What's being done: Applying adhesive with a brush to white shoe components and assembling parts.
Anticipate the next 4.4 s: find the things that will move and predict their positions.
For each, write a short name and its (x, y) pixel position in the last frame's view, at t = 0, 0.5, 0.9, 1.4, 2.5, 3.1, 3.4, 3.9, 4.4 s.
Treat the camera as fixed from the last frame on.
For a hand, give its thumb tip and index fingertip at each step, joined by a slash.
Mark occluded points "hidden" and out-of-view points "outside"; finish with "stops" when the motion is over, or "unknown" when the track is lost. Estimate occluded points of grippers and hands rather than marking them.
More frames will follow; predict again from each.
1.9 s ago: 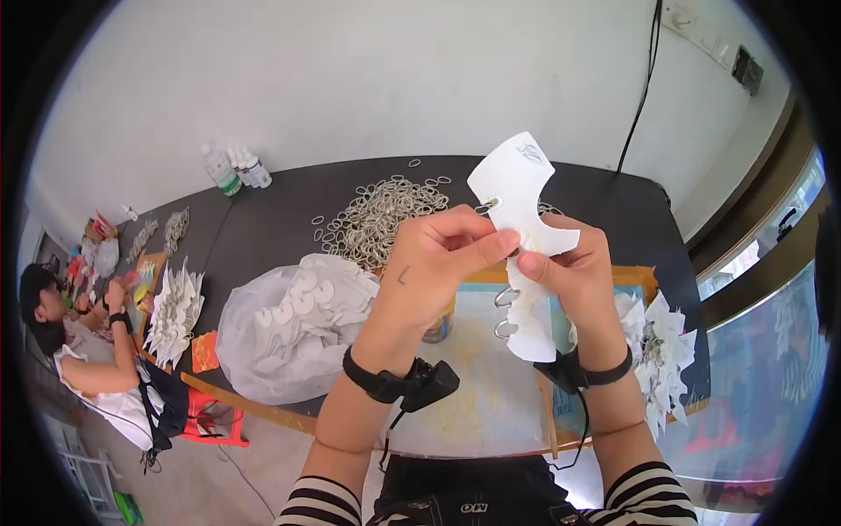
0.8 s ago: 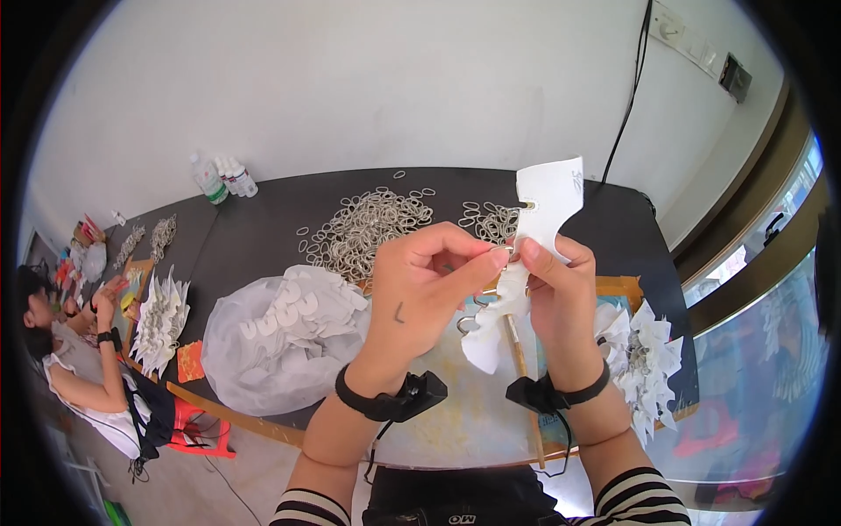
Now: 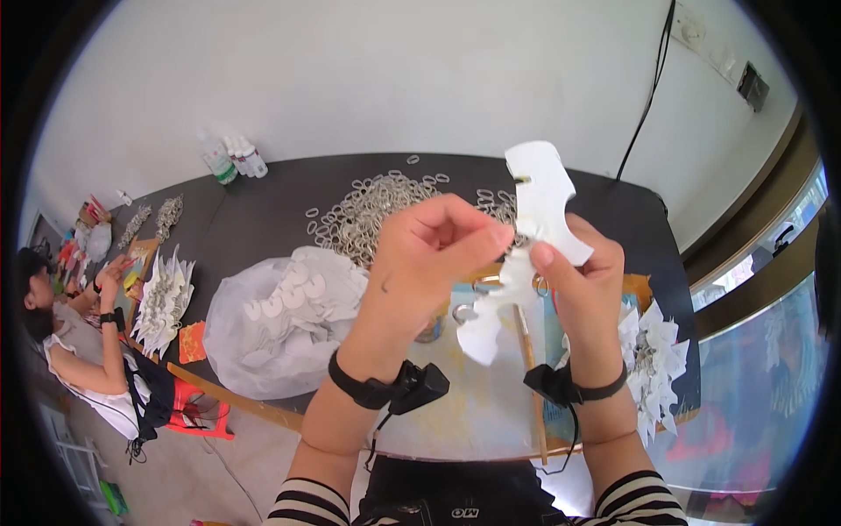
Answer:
white notched shoe component: (528, 247) (543, 255) (539, 261) (554, 251) (532, 241) (515, 242) (511, 239) (514, 247) (511, 233)
oval metal ring: (515, 241) (516, 253) (511, 257) (532, 256) (505, 239) (493, 232) (493, 234) (496, 237) (484, 228)
left hand: (501, 232)/(496, 236) (531, 276)/(505, 268) (525, 280)/(503, 275) (540, 283)/(519, 274) (503, 220)/(491, 228) (488, 201)/(479, 220) (490, 205)/(482, 222) (495, 211)/(487, 223) (494, 236)/(487, 222)
right hand: (529, 249)/(527, 244) (531, 243)/(543, 254) (526, 249)/(526, 244) (544, 248)/(536, 237) (524, 224)/(524, 249) (508, 234)/(514, 251) (513, 233)/(519, 236) stops

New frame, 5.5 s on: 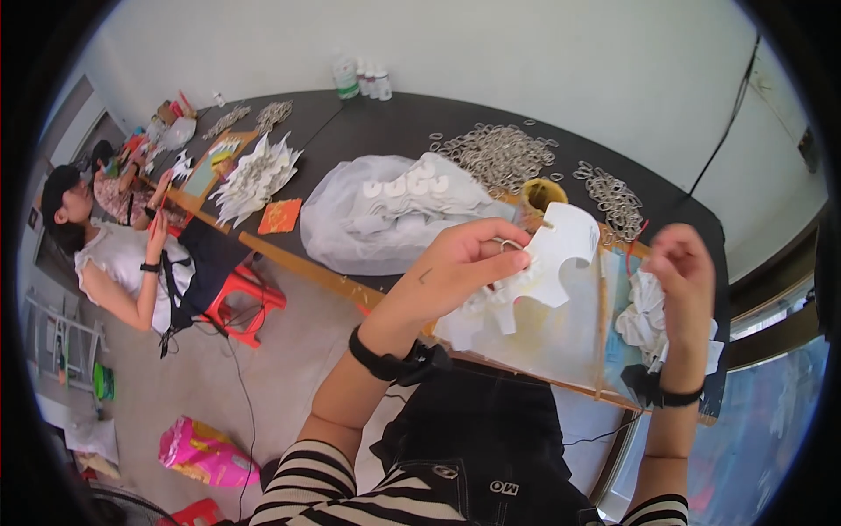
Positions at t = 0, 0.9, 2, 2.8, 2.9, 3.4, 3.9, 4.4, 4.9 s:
white notched shoe component: (523, 276) (544, 357) (510, 352) (517, 327) (520, 327) (535, 330) (537, 326) (519, 329) (512, 328)
wooden-handled glue brush: (601, 322) (601, 322) (604, 331) (618, 172) (611, 177) (603, 205) (611, 218) (637, 173) (695, 265)
oval metal ring: (510, 247) (534, 333) (516, 329) (512, 312) (510, 314) (509, 323) (511, 319) (511, 312) (510, 305)
left hand: (525, 257)/(528, 250) (537, 349)/(535, 346) (517, 340)/(516, 342) (517, 318)/(517, 320) (516, 319)/(514, 321) (514, 328)/(512, 327) (516, 323)/(513, 324) (515, 322)/(516, 321) (514, 316)/(509, 314)
right hand: (651, 257)/(659, 239) (627, 289)/(619, 281) (612, 313)/(610, 311) (641, 143)/(639, 154) (627, 149)/(635, 160) (581, 207)/(588, 198) (575, 224)/(574, 213) (645, 161)/(640, 165) (674, 254)/(670, 241)

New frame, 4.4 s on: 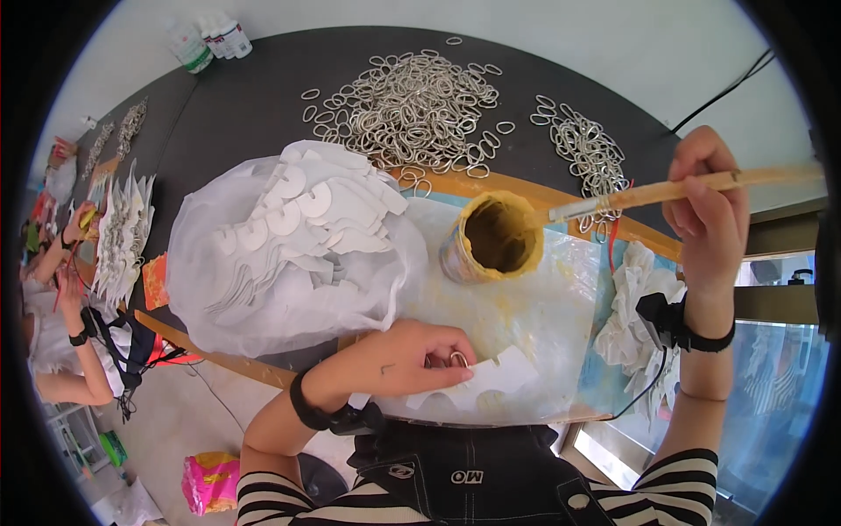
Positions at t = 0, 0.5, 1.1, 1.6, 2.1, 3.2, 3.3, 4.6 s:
wooden-handled glue brush: (670, 191) (708, 315) (573, 431) (576, 425) (581, 421) (567, 431) (569, 432) (756, 325)
left hand: (465, 379)/(466, 368) (463, 364)/(456, 355) (453, 361)/(439, 355) (455, 365)/(443, 354) (456, 363)/(445, 351) (461, 362)/(450, 354) (461, 362)/(450, 354) (461, 369)/(449, 357)
right hand: (694, 180)/(679, 176) (686, 293)/(682, 269) (550, 421)/(554, 405) (542, 409)/(545, 400) (544, 401)/(543, 398) (537, 416)/(536, 401) (539, 418)/(537, 402) (793, 345)/(777, 303)

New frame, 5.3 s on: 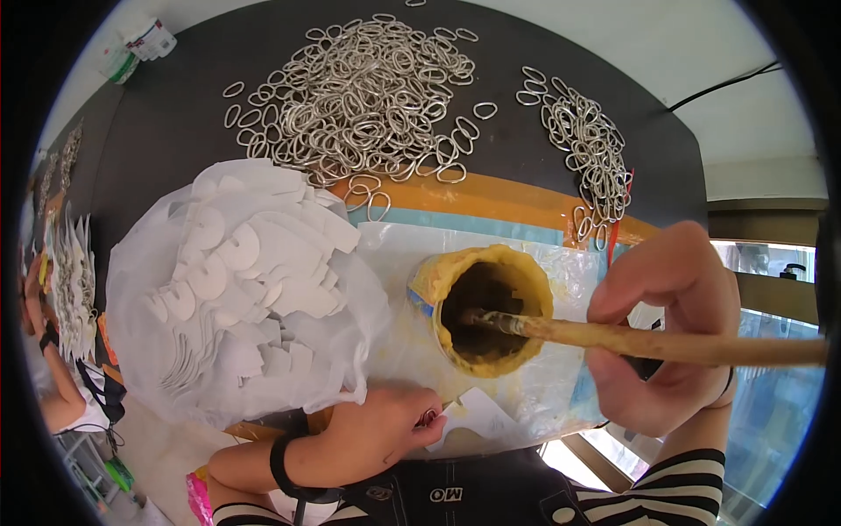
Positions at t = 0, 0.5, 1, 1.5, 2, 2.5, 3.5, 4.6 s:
white notched shoe component: (470, 417) (476, 418) (455, 412) (444, 401) (445, 403) (444, 406) (444, 411) (444, 418)
wooden-handled glue brush: (644, 342) (637, 339) (752, 239) (739, 334) (593, 462) (591, 464) (572, 380) (578, 378)
oval metal ring: (428, 418) (431, 421) (430, 395) (425, 378) (432, 377) (432, 380) (432, 383) (433, 393)
left hand: (440, 422)/(427, 415) (439, 425)/(427, 418) (441, 406)/(427, 395) (437, 398)/(425, 381) (438, 395)/(425, 379) (438, 399)/(425, 383) (440, 399)/(425, 383) (436, 416)/(426, 392)
right hand: (592, 360)/(617, 317) (547, 332)/(555, 325) (749, 218)/(739, 221) (722, 298)/(725, 281) (555, 445)/(552, 433) (542, 447)/(538, 438) (572, 370)/(554, 382) (572, 365)/(553, 370)

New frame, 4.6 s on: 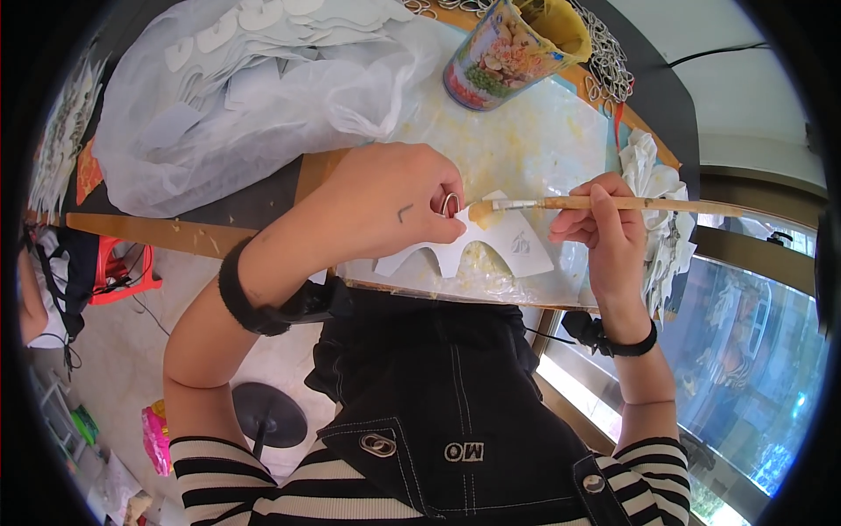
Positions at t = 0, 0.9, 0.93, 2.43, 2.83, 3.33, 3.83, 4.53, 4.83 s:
white notched shoe component: (460, 241) (459, 245) (459, 245) (460, 242) (460, 241) (458, 243) (466, 235) (559, 198) (583, 203)
wooden-handled glue brush: (605, 203) (604, 239) (601, 238) (560, 284) (586, 317) (561, 302) (641, 275) (609, 212) (671, 242)
oval metal ring: (449, 205) (449, 207) (449, 207) (449, 210) (450, 209) (451, 213) (452, 204) (513, 186) (534, 164)
left hand: (453, 230)/(440, 210) (448, 228)/(431, 213) (449, 228)/(431, 213) (449, 234)/(428, 221) (446, 232)/(428, 220) (447, 234)/(429, 221) (452, 230)/(440, 217) (515, 223)/(516, 188) (546, 243)/(586, 238)
right hand: (598, 185)/(577, 196) (598, 221)/(580, 229) (597, 222)/(579, 229) (542, 287)/(550, 261) (582, 324)/(595, 297) (543, 301)/(556, 277) (638, 275)/(638, 256) (600, 197)/(604, 171) (650, 238)/(669, 218)

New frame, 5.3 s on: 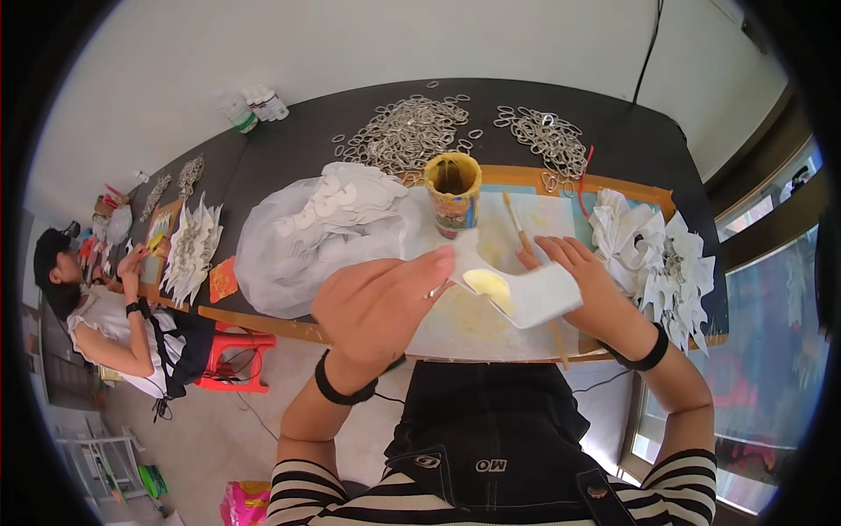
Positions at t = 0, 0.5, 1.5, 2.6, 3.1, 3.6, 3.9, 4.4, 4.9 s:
white notched shoe component: (486, 279) (480, 209) (528, 116) (522, 98) (513, 94) (514, 80) (545, 79) (536, 75) (537, 88)
oval metal ring: (449, 234) (448, 203) hidden hidden hidden hidden (510, 99) (497, 88) (496, 101)
left hand: (436, 281)/(441, 264) (465, 207)/(468, 195) (518, 110)/(499, 113) (509, 88)/(512, 98) (505, 90)/(505, 104) (519, 90)/(518, 99) (542, 102)/(540, 97) (524, 97)/(510, 83) (526, 102)/(508, 97)
right hand: (558, 279)/(532, 254) (480, 222)/(485, 194) (522, 123)/(525, 107) (510, 136)/(506, 120) (502, 132)/(503, 112) (520, 118)/(524, 93) (539, 114)/(545, 99) (537, 104)/(545, 84) (531, 116)/(543, 96)

